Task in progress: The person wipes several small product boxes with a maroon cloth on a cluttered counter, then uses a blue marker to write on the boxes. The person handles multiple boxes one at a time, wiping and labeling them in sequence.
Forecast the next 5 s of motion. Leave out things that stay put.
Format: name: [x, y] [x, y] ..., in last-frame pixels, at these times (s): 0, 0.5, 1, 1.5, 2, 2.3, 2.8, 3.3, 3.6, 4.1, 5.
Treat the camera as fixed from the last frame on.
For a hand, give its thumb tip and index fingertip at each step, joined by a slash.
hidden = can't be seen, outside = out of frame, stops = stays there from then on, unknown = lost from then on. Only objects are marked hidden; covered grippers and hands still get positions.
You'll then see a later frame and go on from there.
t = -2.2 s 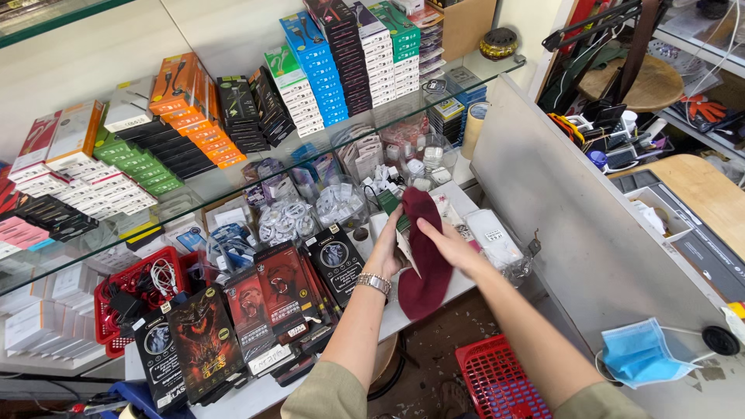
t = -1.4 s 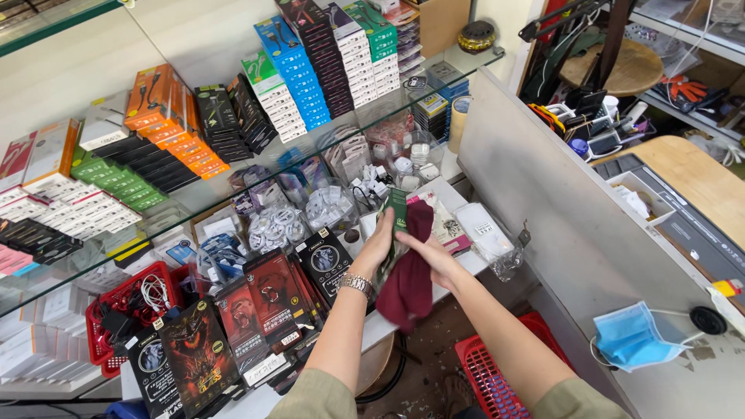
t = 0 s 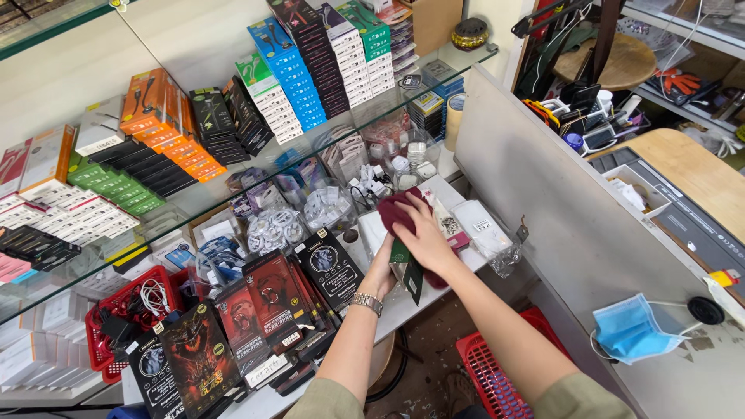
maroon cloth: [402, 215] [432, 233] [400, 245] [387, 235] [417, 244] [432, 229] [409, 218] [429, 266] [434, 261] [483, 220] [473, 248]
green product box: [406, 265] [405, 251] [367, 222] [358, 215] [394, 242] [396, 239] [389, 250] [389, 227] [392, 215] [385, 216] [378, 234]
left hand: [390, 231]/[407, 231] [386, 230]/[412, 238] [359, 211]/[381, 213] [356, 210]/[381, 207] [376, 208]/[395, 208] [379, 220]/[397, 223] [400, 228]/[391, 212] [376, 205]/[375, 203] [401, 217]/[375, 210] [385, 217]/[355, 218] [423, 224]/[424, 235]
right hand: [396, 227]/[398, 204] [429, 209]/[434, 204] [394, 259]/[397, 226] [389, 253]/[387, 220] [396, 213]/[401, 188] [409, 183]/[412, 174] [389, 190]/[394, 179] [403, 211]/[401, 215] [411, 216]/[409, 217] [478, 183]/[478, 186] [468, 205]/[461, 223]

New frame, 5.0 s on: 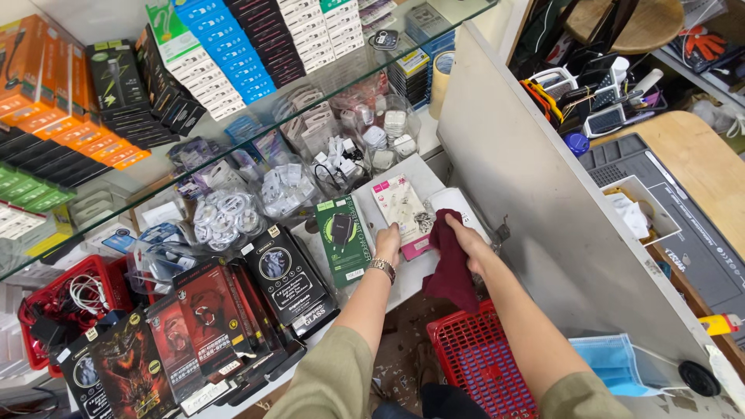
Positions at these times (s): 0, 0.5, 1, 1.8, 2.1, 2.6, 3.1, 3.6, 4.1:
maroon cloth: [449, 265] [444, 226] [398, 258] [329, 249] [391, 284] [353, 293] [398, 269] [414, 272] [411, 289]
white and pink product box: [404, 215] [400, 203] [377, 262] [328, 218] [332, 231] [329, 220] [330, 219] [370, 261] [353, 250]
left hand: [397, 222]/[399, 232] [398, 218]/[392, 213] [370, 257]/[373, 239] [326, 242]/[332, 231] [310, 234]/[328, 231] [320, 218]/[331, 213] [312, 232]/[324, 225] [342, 271]/[355, 256] [332, 263]/[333, 245]
right hand: [447, 215]/[439, 233] [429, 201]/[445, 195] [376, 232]/[382, 202] [328, 264]/[337, 242] [398, 245]/[400, 236] [369, 283]/[342, 257] [400, 233]/[396, 222] [418, 198]/[408, 195] [401, 235]/[412, 221]

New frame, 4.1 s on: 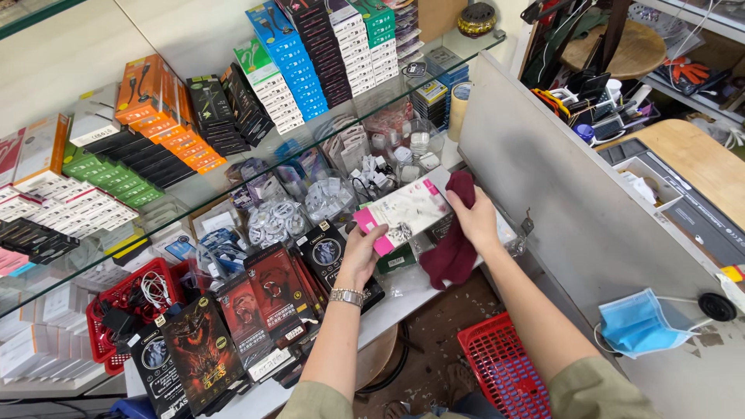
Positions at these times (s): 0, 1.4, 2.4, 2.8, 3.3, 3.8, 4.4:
maroon cloth: [454, 239] [430, 239] [437, 243] [429, 229] stops
white and pink product box: [402, 214] [407, 205] [434, 210] [435, 214] [443, 215] stops
left hand: [385, 225]/[383, 215] [384, 221]/[382, 205] [396, 216]/[396, 215] [402, 214]/[412, 211] [458, 244]/[469, 240] [565, 390]/[575, 388] outside
right hand: [442, 196]/[449, 188] [427, 191]/[431, 188] [446, 210]/[449, 201] [441, 219]/[451, 206] [509, 240]/[495, 235] outside/[596, 413] outside

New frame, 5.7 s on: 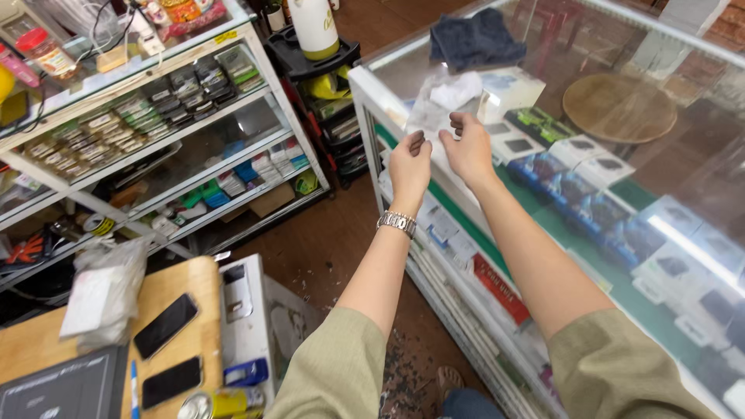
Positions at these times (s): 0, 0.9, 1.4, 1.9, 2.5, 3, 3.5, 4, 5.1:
crumpled white-grey wipe: [442, 102] [312, 209] [231, 388] outside outside outside outside outside outside
left hand: [428, 143]/[421, 133] [311, 222]/[315, 211] [217, 390]/[231, 370] outside outside outside outside outside outside
right hand: [441, 132]/[453, 114] [324, 248]/[312, 225] outside/[217, 378] outside outside outside outside outside outside

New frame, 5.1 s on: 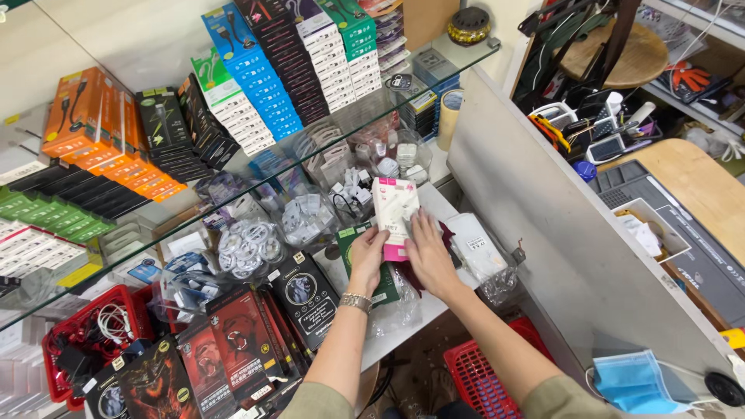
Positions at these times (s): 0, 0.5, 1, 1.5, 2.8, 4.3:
white and pink product box: [396, 218] [417, 237] [413, 243] [397, 232] [408, 229] [359, 251]
crumpled white-grey wipe: [413, 219] [438, 191] [450, 209] [414, 196] [426, 184] [436, 198]
left hand: [385, 234]/[386, 227] [399, 247]/[401, 235] [406, 245]/[392, 222] [382, 222]/[404, 229] [410, 234]/[409, 222] [377, 248]/[337, 227]
right hand: [402, 252]/[405, 226] [432, 204]/[443, 184] [445, 209]/[443, 200] [397, 223]/[404, 199] [420, 201]/[422, 181] [441, 207]/[444, 193]

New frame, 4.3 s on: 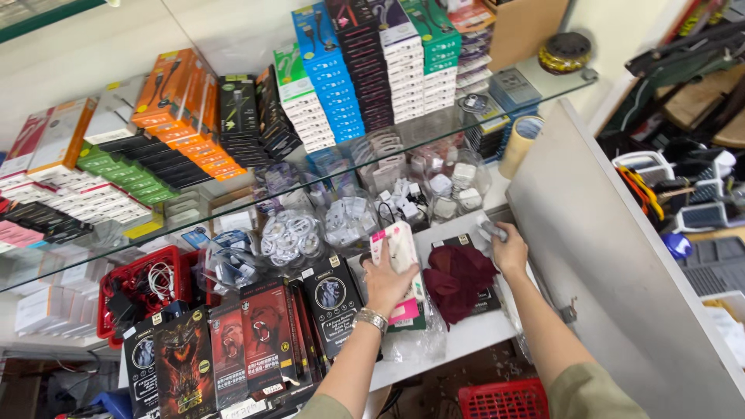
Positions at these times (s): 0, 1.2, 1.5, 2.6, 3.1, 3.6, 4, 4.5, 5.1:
maroon cloth: [458, 279] [449, 239] [446, 264] [427, 246] [441, 234] [420, 270] [452, 258] [443, 244] [410, 268]
white and pink product box: [398, 268] [392, 275] [395, 278] [428, 306] [432, 293] [404, 265] [413, 251] [420, 263] [377, 240]
crumpled white-grey wipe: [491, 229] [483, 279] stops
left hand: [417, 268]/[381, 237] [424, 253]/[457, 254] [379, 258]/[377, 259] [423, 284]/[425, 250] [424, 286]/[428, 258] [395, 267]/[396, 240] [388, 245]/[398, 234] [422, 247]/[431, 243] [378, 223]/[391, 227]
right hand: [493, 236]/[499, 222] [458, 237]/[467, 222] [457, 255]/[458, 248] [416, 264]/[422, 243] [428, 235]/[440, 224] [413, 289]/[421, 270] [447, 239]/[426, 239] [427, 234]/[427, 229] [402, 277]/[414, 251]

